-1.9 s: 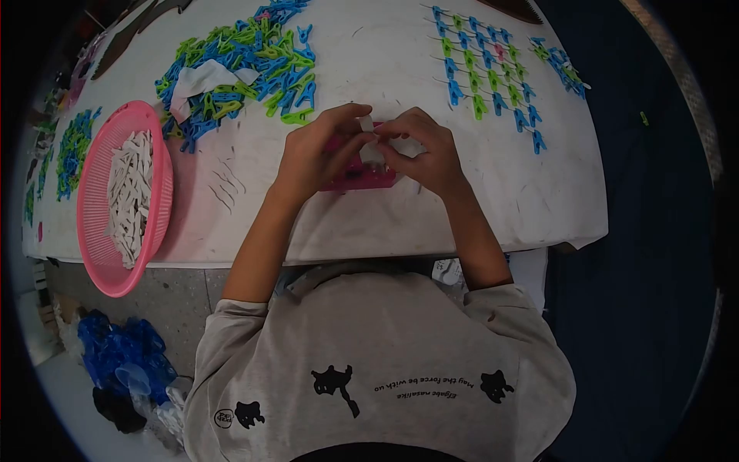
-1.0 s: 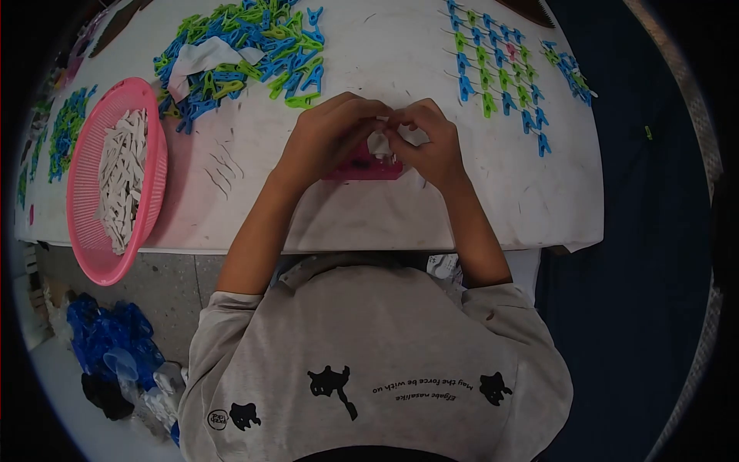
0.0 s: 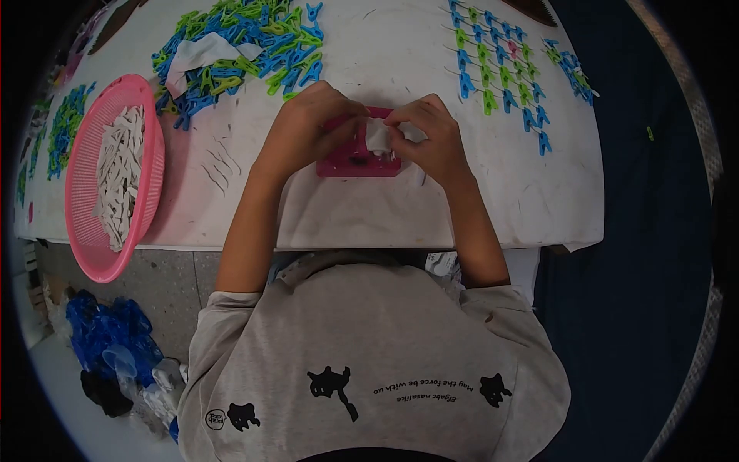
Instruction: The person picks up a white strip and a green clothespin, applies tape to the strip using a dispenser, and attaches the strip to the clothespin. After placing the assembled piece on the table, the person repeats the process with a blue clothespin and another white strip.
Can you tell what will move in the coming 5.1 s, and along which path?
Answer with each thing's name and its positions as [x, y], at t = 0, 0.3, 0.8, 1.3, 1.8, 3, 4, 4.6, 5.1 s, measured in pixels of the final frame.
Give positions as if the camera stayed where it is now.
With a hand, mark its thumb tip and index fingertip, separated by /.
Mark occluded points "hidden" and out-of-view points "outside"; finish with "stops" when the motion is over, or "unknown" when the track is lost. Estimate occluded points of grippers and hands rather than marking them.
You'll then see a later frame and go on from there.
white strip: [376, 120] [377, 122] [380, 124] [383, 127] [389, 127] [359, 97] [292, 97] [289, 67] [291, 61]
blue clothespin: hidden hidden hidden hidden hidden hidden [315, 69] [321, 69] [369, 52]
left hand: [351, 125]/[361, 110] [349, 127]/[358, 115] [352, 129]/[360, 117] [359, 133]/[363, 119] [364, 133]/[365, 122] [361, 126]/[361, 114] [294, 105]/[300, 93] [286, 74]/[293, 74] [289, 65]/[290, 72]
right hand: [395, 133]/[392, 121] [396, 132]/[392, 123] [401, 134]/[396, 124] [404, 135]/[400, 126] [409, 131]/[405, 122] [368, 109]/[353, 86] [333, 78]/[314, 61] [335, 74]/[327, 58] [368, 56]/[371, 50]

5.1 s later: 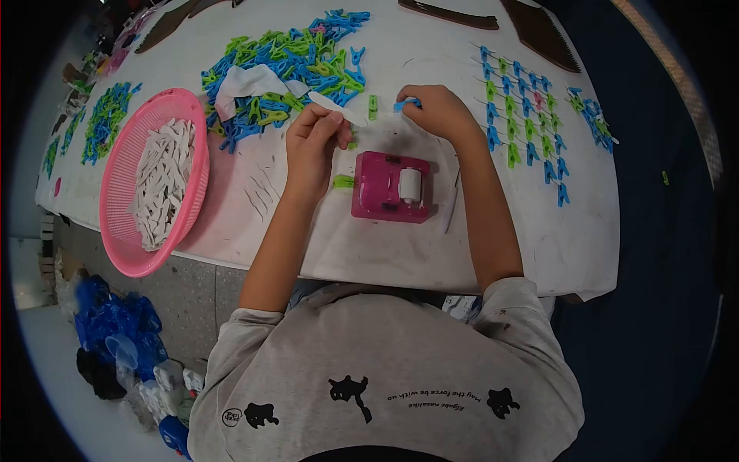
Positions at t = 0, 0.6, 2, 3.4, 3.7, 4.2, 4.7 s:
blue clothespin: [406, 104] [394, 67] [360, 96] stops
right hand: [405, 108]/[408, 102] [389, 79]/[395, 56] [359, 88]/[365, 82] [357, 90]/[363, 79] [360, 90]/[364, 80] [362, 87]/[364, 86] [362, 87]/[363, 87]

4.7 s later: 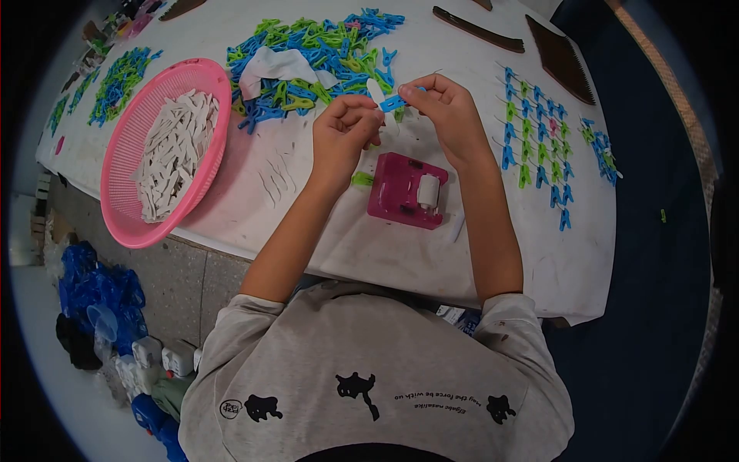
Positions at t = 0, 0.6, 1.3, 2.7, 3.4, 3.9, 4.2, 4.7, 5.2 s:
white strip: [378, 95] [378, 96] [365, 109] [366, 165] [386, 150] [388, 143] stops
blue clothespin: [400, 100] [399, 100] [400, 106] [393, 184] [413, 175] [413, 167] stops
left hand: [378, 113]/[373, 105] [378, 114]/[373, 105] [374, 123]/[365, 108] [354, 196]/[333, 166] [371, 191]/[357, 179] [370, 179]/[358, 170] stops
right hand: [404, 89]/[403, 89] [401, 90]/[402, 88] [396, 115]/[407, 84] [393, 232]/[400, 139] [413, 201]/[415, 163] [413, 192]/[415, 153] stops

